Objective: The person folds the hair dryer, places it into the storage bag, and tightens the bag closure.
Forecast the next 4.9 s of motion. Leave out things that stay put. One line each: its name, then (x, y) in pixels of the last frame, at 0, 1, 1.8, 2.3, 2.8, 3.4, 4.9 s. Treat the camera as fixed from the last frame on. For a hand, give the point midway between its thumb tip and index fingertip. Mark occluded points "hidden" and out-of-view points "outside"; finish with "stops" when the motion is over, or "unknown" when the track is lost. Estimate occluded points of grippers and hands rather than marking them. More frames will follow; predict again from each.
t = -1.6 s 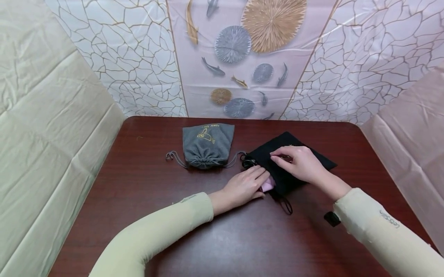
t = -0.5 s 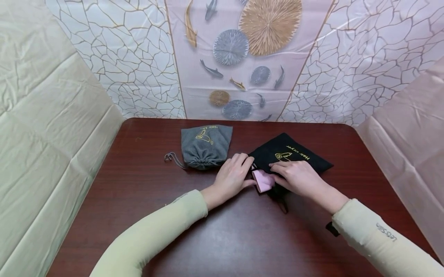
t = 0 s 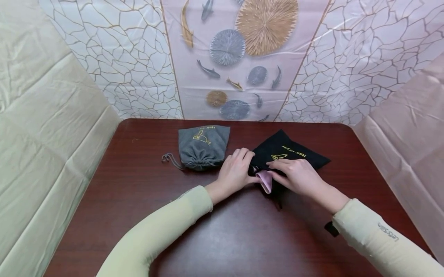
left hand: (261, 168) (251, 167) (256, 165) (257, 169) (252, 169) (253, 167) (247, 165)
right hand: (273, 168) (275, 170) (276, 169) (279, 171) (291, 185) (296, 207) (297, 195)

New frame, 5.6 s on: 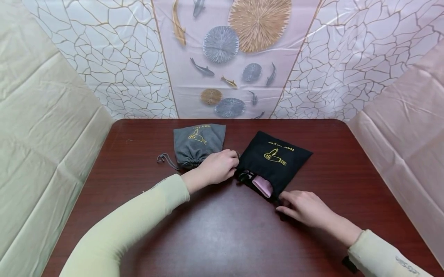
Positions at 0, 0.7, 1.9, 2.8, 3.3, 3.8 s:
black drawstring storage bag: (272, 162) (269, 154) (258, 155) (257, 155) (262, 157) (265, 156)
pink folding hair dryer: (262, 185) (268, 164) (259, 157) hidden hidden hidden
left hand: (239, 168) (239, 154) (215, 155) (182, 161) (191, 168) (213, 162)
right hand: (283, 205) (299, 174) (318, 162) (335, 168) (329, 164) (325, 150)

